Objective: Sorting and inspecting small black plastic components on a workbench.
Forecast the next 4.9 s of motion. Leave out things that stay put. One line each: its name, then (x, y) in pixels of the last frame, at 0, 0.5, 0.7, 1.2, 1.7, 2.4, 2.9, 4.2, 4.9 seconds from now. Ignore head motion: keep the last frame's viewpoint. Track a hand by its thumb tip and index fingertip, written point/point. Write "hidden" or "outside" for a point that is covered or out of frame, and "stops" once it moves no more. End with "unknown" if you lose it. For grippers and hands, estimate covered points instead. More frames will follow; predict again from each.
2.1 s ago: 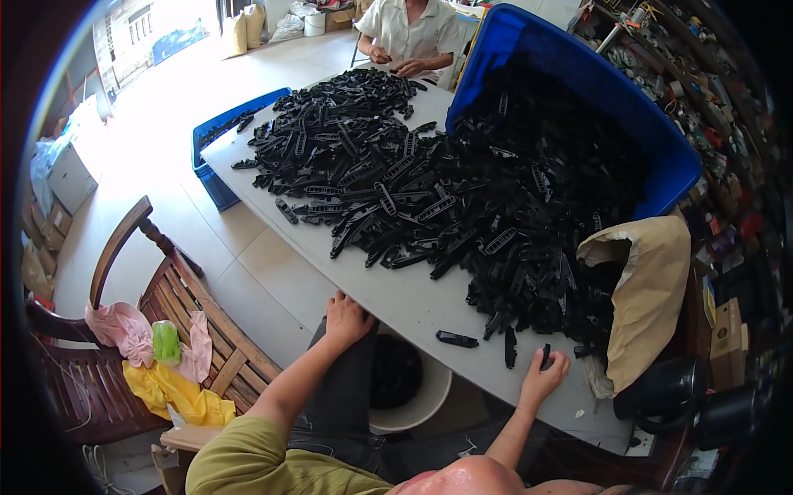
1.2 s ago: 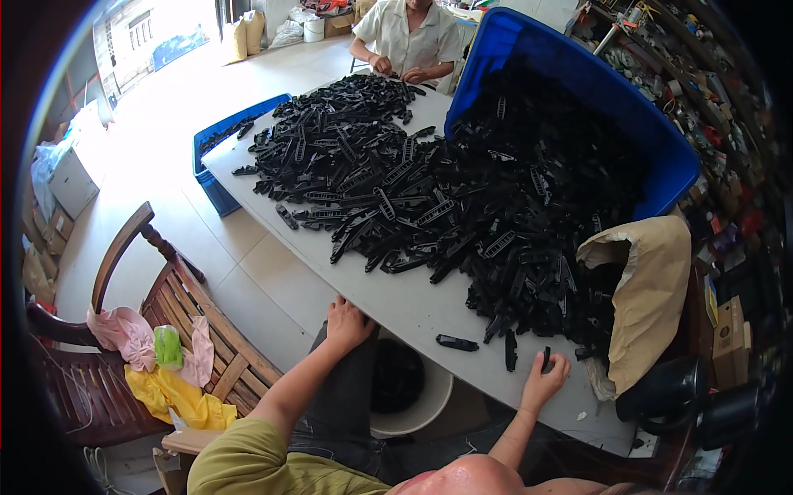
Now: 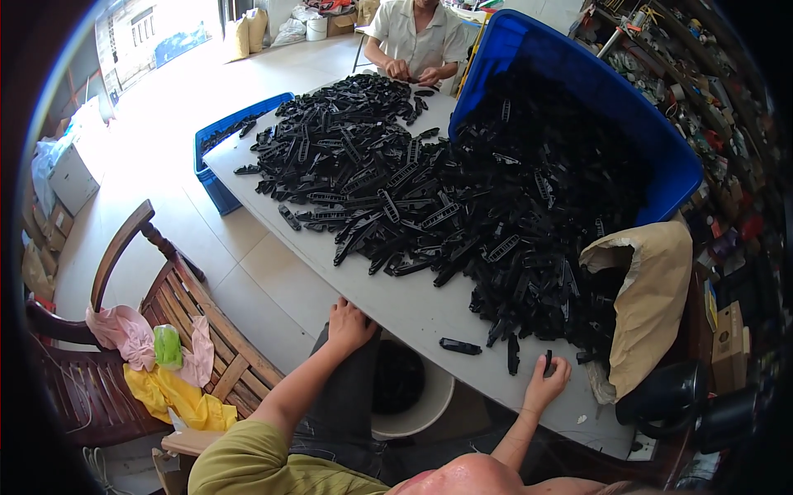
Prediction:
small black plastic clip: (548, 361) (547, 362) (547, 361) (547, 361) (546, 361) (545, 362) (546, 361) (547, 358) (495, 370)
right hand: (542, 357)/(552, 363) (542, 357)/(551, 363) (542, 358)/(551, 363) (540, 359)/(551, 362) (539, 359)/(550, 362) (539, 359)/(550, 363) (539, 359)/(550, 362) (539, 353)/(550, 356) (484, 370)/(496, 368)

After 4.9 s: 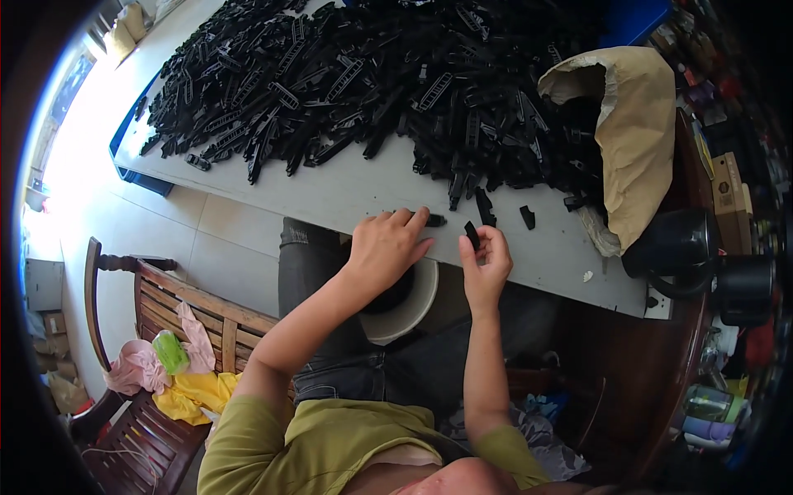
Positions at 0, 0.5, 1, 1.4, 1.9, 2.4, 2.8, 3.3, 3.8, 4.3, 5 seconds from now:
long black plastic part: (428, 220) (419, 239) (407, 234) (393, 245) (402, 231) (404, 239) (406, 233) hidden hidden hidden hidden
small black plastic clip: (472, 235) (446, 242) (438, 245) (418, 254) (426, 240) (421, 249) (423, 242) hidden hidden hidden hidden
long black plastic part: (484, 207) (484, 207) (484, 207) (484, 207) (484, 207) (484, 207) (484, 207) (484, 207) (468, 232) (460, 246) (449, 253)
small black plastic clip: (528, 218) (528, 218) (528, 218) (528, 218) (528, 218) (522, 218) (551, 218) (551, 223) (540, 210) (484, 253) (475, 261)
left hand: (421, 241)/(418, 214) (403, 245)/(409, 228) (402, 245)/(411, 230) (391, 252)/(399, 236) (398, 238)/(405, 221) (400, 249)/(407, 234) (402, 241)/(409, 228) (447, 250)/(457, 230) (450, 227)/(465, 219) (448, 251)/(455, 235) (435, 258)/(438, 244)
right hand: (460, 238)/(473, 233) (439, 253)/(450, 237) (418, 249)/(429, 229) (507, 238)/(515, 222) (415, 244)/(426, 228) (518, 217)/(524, 205) (554, 217)/(548, 207) (549, 220)/(551, 209) (539, 213)/(537, 209) (478, 258)/(486, 244) (470, 263)/(475, 242)

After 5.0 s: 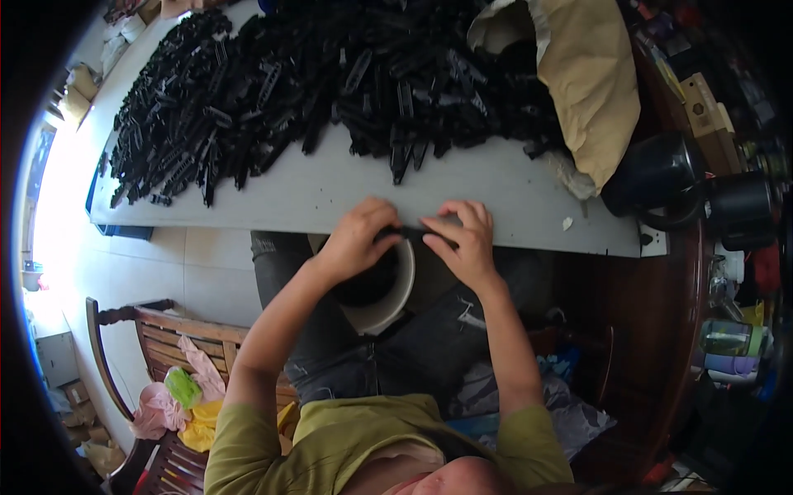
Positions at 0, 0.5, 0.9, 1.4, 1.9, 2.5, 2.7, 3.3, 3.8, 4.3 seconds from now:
left hand: (394, 240)/(392, 225) (306, 286)/(303, 267) (298, 247)/(280, 227) (295, 230)/(282, 221) (294, 229)/(281, 220) (292, 229)/(281, 220) (292, 230)/(280, 220) (290, 230)/(278, 221) (289, 233)/(279, 224) (359, 290)/(365, 281)
right hand: (433, 236)/(432, 215) (520, 151)/(539, 123) (517, 134)/(528, 107) (519, 142)/(529, 126) (520, 143)/(527, 127) (520, 144)/(527, 128) (520, 143)/(526, 127) (519, 145)/(526, 129) (515, 148)/(520, 129) (499, 163)/(507, 143)

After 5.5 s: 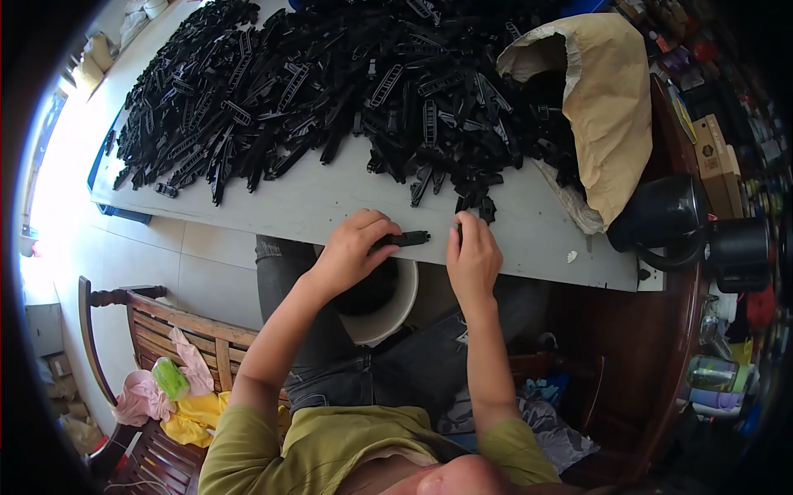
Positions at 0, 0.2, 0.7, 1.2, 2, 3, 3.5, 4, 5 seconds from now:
small black plastic clip: (458, 230) (427, 240) (419, 250) hidden hidden hidden hidden hidden hidden
long black plastic part: (421, 187) (421, 187) (421, 187) (421, 188) (395, 238) hidden hidden hidden hidden
small black plastic clip: (488, 210) (488, 210) (488, 210) (488, 215) (467, 238) hidden hidden hidden hidden
long black plastic part: hidden hidden hidden hidden (389, 164) (387, 160) (374, 207) (383, 226) (385, 224)
small black plastic clip: hidden hidden hidden hidden (489, 215) (492, 213) (507, 219) (496, 220) (496, 218)
left hand: (391, 249)/(396, 234) (390, 253)/(395, 234) (386, 254)/(393, 237) (414, 215)/(410, 195) (390, 257)/(391, 229) (388, 207)/(404, 187) (378, 214)/(368, 195) (380, 235)/(372, 221) unknown
right hand: (448, 227)/(464, 210) (421, 249)/(430, 228) (416, 246)/(421, 226) (479, 217)/(496, 207) (458, 243)/(468, 230) (488, 218)/(504, 208) (499, 221)/(511, 213) (489, 221)/(502, 216) unknown

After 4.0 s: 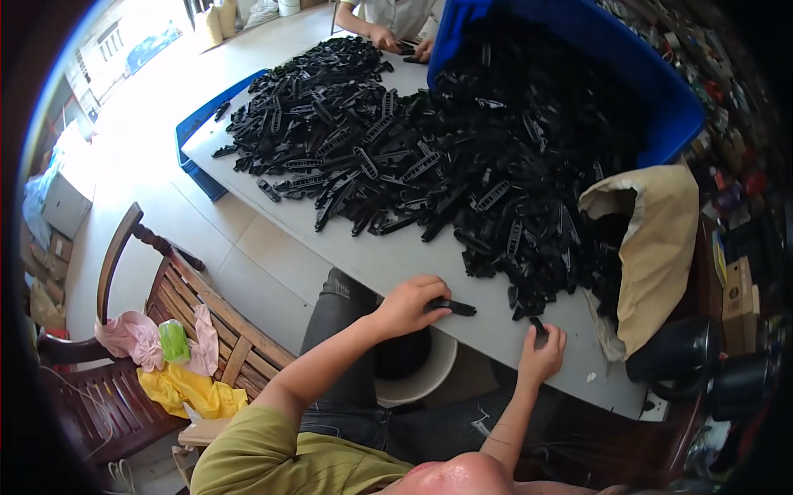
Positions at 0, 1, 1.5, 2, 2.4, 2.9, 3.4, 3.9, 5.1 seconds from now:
small black plastic clip: (539, 329) (540, 327) (540, 326) (538, 325) (539, 325) (539, 324) (540, 330) (473, 317) hidden
small black plastic clip: hidden hidden hidden hidden hidden hidden hidden (518, 310) (537, 319)

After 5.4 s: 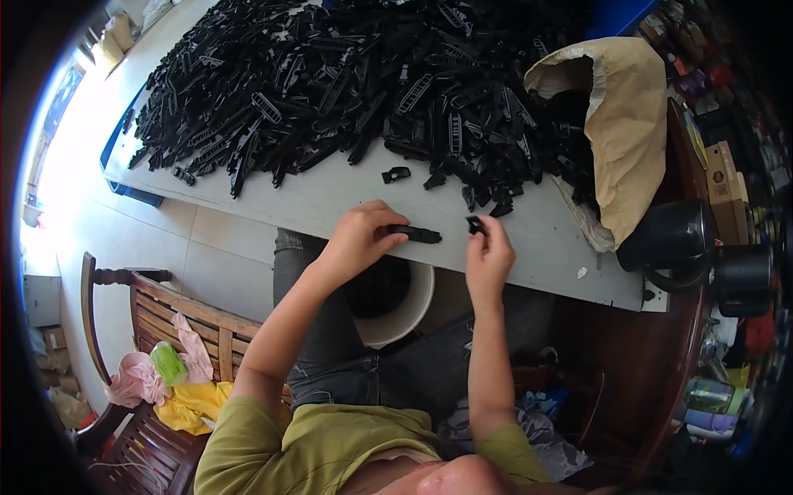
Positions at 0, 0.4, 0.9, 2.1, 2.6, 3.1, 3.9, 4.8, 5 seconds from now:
small black plastic clip: (476, 225) (455, 223) (428, 242) hidden hidden hidden hidden hidden hidden
small black plastic clip: (396, 174) (396, 174) (396, 174) (434, 215) (435, 213) (446, 230) hidden hidden hidden
long black plastic part: hidden hidden hidden (345, 147) (402, 227) (398, 238) hidden hidden hidden
long black plastic part: hidden hidden hidden hidden (392, 183) (392, 183) (392, 183) (407, 229) (402, 238)
small black plastic clip: (501, 210) (501, 210) (501, 210) (501, 210) (501, 210) (501, 210) (502, 212) (454, 228) (427, 242)
left hand: (400, 239)/(407, 221) (412, 250)/(412, 229) (402, 251)/(402, 231) (354, 176)/(351, 156) (369, 255)/(391, 240) (385, 258)/(391, 233) (381, 234)/(390, 214) (392, 242)/(397, 224) (392, 245)/(398, 230)
right hand: (480, 232)/(479, 217) (465, 234)/(461, 213) (424, 249)/(429, 230) (428, 220)/(425, 209) (428, 218)/(434, 190) (441, 235)/(445, 221) (495, 226)/(496, 209) (449, 230)/(454, 214) (417, 248)/(427, 230)

